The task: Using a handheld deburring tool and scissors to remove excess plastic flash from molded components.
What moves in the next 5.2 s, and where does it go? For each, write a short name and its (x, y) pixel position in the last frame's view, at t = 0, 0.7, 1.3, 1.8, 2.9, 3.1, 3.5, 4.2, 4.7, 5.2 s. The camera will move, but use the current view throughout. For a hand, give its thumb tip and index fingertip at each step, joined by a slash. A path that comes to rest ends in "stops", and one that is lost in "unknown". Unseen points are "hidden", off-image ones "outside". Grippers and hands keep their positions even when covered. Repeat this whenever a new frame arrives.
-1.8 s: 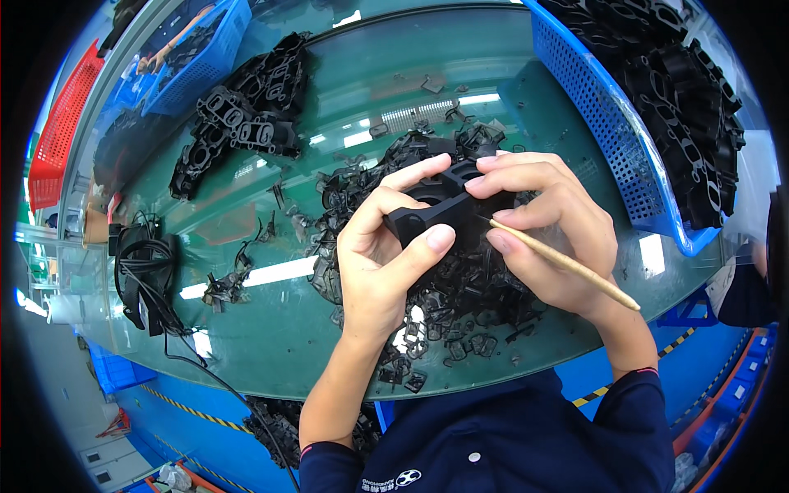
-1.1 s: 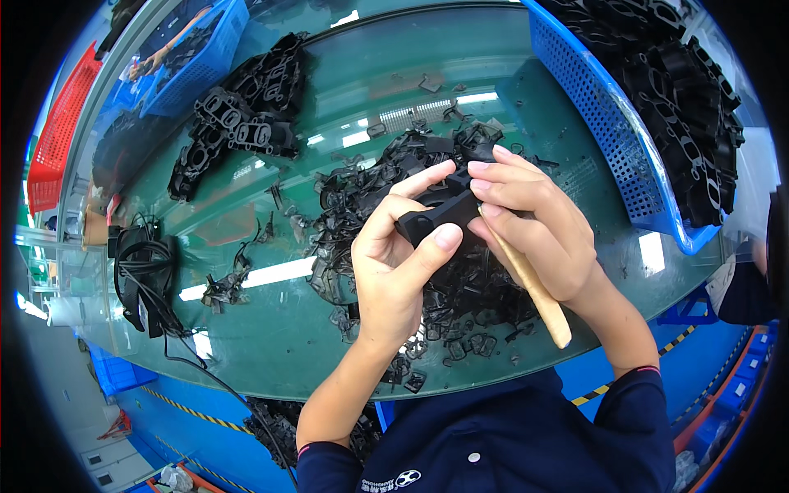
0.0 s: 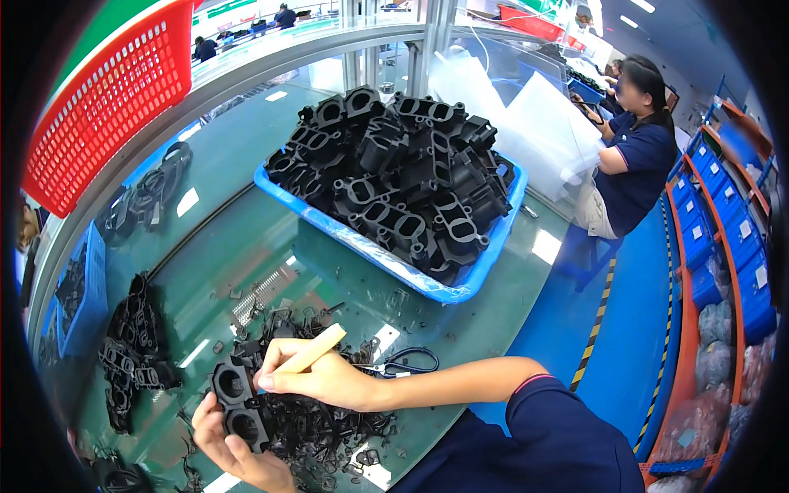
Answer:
black molded plastic component: (239, 404) (241, 420) (254, 418) (253, 424) (257, 417) (253, 417) stops
wooden-handled deburring knife: (306, 355) (314, 393) (322, 402) (336, 413) (325, 419) (326, 417) (306, 378) (310, 391) (314, 394) (321, 401)
left hand: (234, 439)/(215, 412) (222, 433)/(216, 379) (231, 420)/(221, 379) (232, 418)/(228, 380) (234, 414)/(226, 380) (227, 413)/(231, 379) (233, 414)/(220, 374) (237, 438)/(236, 382) (254, 438)/(227, 388) (270, 430)/(221, 391)
right hand: (263, 381)/(266, 381) (284, 420)/(283, 407) (295, 427)/(291, 415) (291, 385)/(285, 383) (286, 421)/(282, 416) (286, 400)/(284, 398) (279, 398)/(278, 390) (280, 408)/(277, 401) stops

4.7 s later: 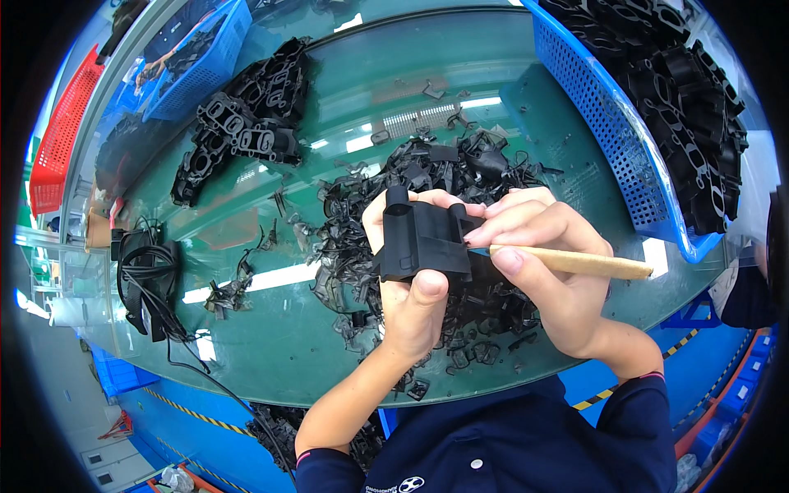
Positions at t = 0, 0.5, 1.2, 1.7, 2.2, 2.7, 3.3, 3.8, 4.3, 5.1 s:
black molded plastic component: (423, 238) (426, 239) (431, 232) (427, 252) (421, 257) (427, 248) (433, 267) (426, 268) (430, 254) (433, 258)
wooden-handled deburring knife: (562, 260) (556, 273) (542, 227) (547, 229) (574, 191) (552, 255) (541, 255) (554, 242) (555, 248) (540, 249)
left hand: (442, 281)/(397, 185) (467, 278)/(388, 186) (487, 259)/(403, 188) (399, 228)/(427, 193) (393, 216)/(431, 193) (463, 242)/(405, 192) (436, 233)/(447, 219) (404, 212)/(446, 197) (466, 243)/(421, 199) (465, 236)/(429, 199)
right hand: (491, 256)/(501, 246) (479, 255)/(492, 247) (476, 225)/(484, 225) (485, 252)/(486, 239) (530, 204)/(514, 190) (476, 253)/(469, 241) (476, 268)/(475, 271) (505, 276)/(503, 272) (484, 246)/(484, 243) (477, 259)/(472, 259)

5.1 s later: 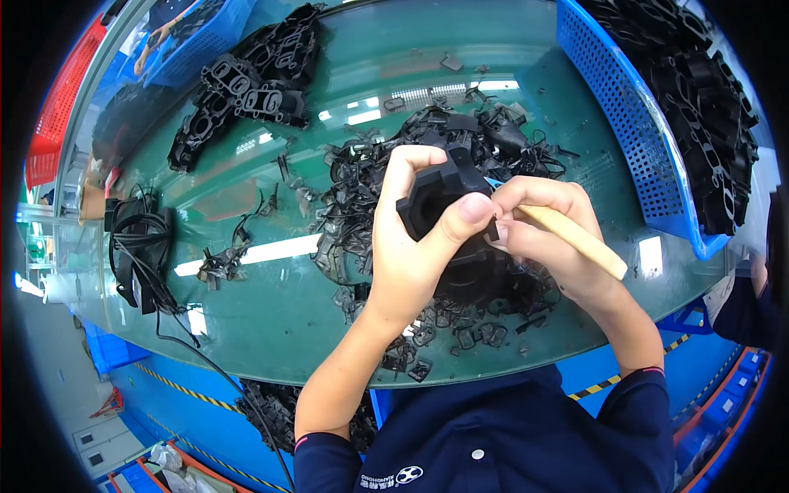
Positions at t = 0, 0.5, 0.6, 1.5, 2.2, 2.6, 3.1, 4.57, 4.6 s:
black molded plastic component: (454, 226) (449, 235) (448, 235) (438, 239) (432, 234) (463, 269) (480, 192) (459, 274) (455, 278)
wooden-handled deburring knife: (561, 227) (556, 233) (555, 230) (590, 209) (540, 222) (519, 245) stops
left hand: (492, 202)/(451, 164) (430, 171)/(467, 170) (446, 182)/(465, 173) (399, 226)/(444, 153) (338, 170)/(465, 153) (422, 150)/(500, 220) (459, 179)/(460, 168) (354, 261)/(485, 220) (353, 266)/(484, 222)
right hand: (499, 231)/(492, 231) (492, 237)/(487, 234) (495, 237)/(489, 237) (532, 184)/(523, 181) (525, 213)/(515, 208) (494, 257)/(478, 162) (535, 171)/(526, 137) (516, 214)/(442, 194) (512, 217)/(444, 195)

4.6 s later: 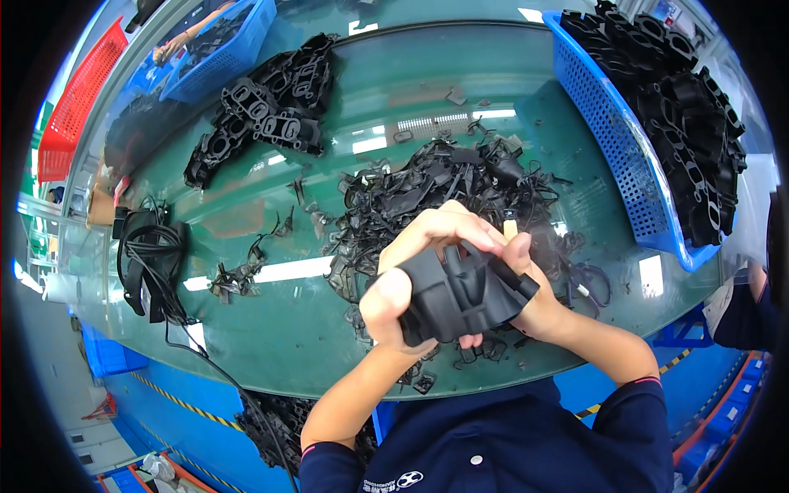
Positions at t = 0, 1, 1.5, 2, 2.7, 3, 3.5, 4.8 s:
black molded plastic component: (459, 293) (451, 329) (450, 330) (452, 329) (457, 331) (457, 329) (465, 325) (492, 246)
dark blue-handled scissors: (578, 280) (634, 274) (588, 313) (593, 308) (586, 308) (583, 310) (581, 310) hidden
left hand: (376, 279)/(484, 245) (417, 331)/(497, 290) (433, 358)/(506, 290) (439, 355)/(507, 289) (443, 346)/(511, 287) (448, 346)/(510, 287) (463, 353)/(509, 284) (500, 303)/(488, 193)
right hand: (508, 240)/(449, 222) (645, 303)/(651, 267) (631, 330)/(620, 283) (641, 316)/(623, 278) (629, 328)/(613, 278) (624, 329)/(610, 283) (614, 322)/(607, 287) (518, 284)/(551, 228)

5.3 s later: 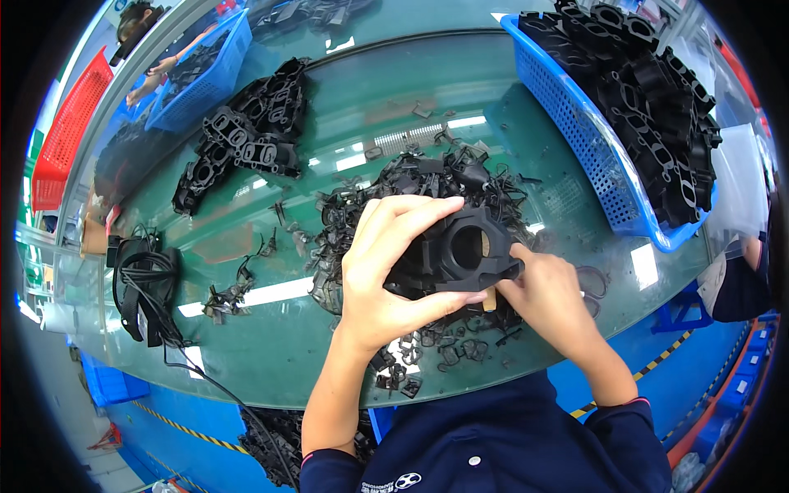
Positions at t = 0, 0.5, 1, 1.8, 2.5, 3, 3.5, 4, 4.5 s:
black molded plastic component: (459, 251) (420, 224) (402, 241) (402, 240) (412, 241) (415, 242) (426, 243) (422, 237) (434, 239)
wooden-handled deburring knife: (487, 265) (533, 248) (602, 196) (559, 237) (538, 271) (523, 263) (516, 282) (477, 324) (514, 222)
left hand: (468, 296)/(448, 206) (419, 246)/(392, 184) (364, 214)/(415, 202) (436, 255)/(388, 203) (451, 263)/(402, 196) (453, 268)/(409, 199) (451, 274)/(419, 206) (454, 264)/(402, 200) (461, 270)/(415, 204)
right hand: (494, 275)/(516, 275) (509, 273)/(510, 233) (558, 187)/(521, 194) (453, 258)/(450, 214) (464, 279)/(465, 250) (459, 279)/(466, 256) (462, 288)/(466, 262) (458, 280)/(459, 267) (494, 236)/(500, 216)

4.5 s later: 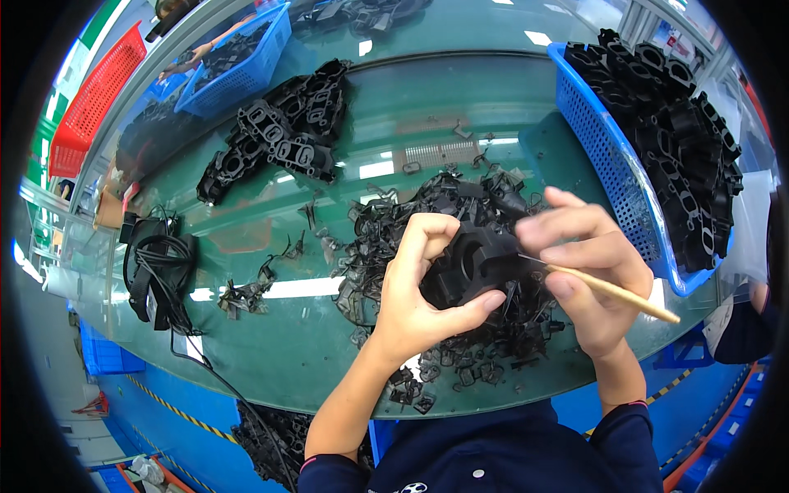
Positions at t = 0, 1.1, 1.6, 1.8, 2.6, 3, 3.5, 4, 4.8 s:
black molded plastic component: (473, 265) (438, 242) (442, 243) (446, 245) (434, 237) (427, 235) (432, 236) (436, 236) (454, 249)
wooden-handled deburring knife: (602, 287) (547, 320) (525, 345) (520, 348) (541, 307) (530, 327) (523, 339) (561, 287) (548, 303)
left hand: (496, 298)/(458, 228) (405, 217)/(464, 217) (414, 219)/(468, 221) (417, 220)/(468, 223) (399, 219)/(460, 207) (400, 228)/(457, 207) (414, 230)/(461, 212) (375, 217)/(450, 199) (475, 264)/(444, 207)
right hand: (538, 272)/(547, 255) (481, 322)/(483, 296) (486, 299)/(488, 290) (486, 303)/(485, 286) (475, 305)/(482, 278) (472, 300)/(477, 281) (484, 280)/(487, 268) (500, 280)/(508, 249) (485, 285)/(498, 256)

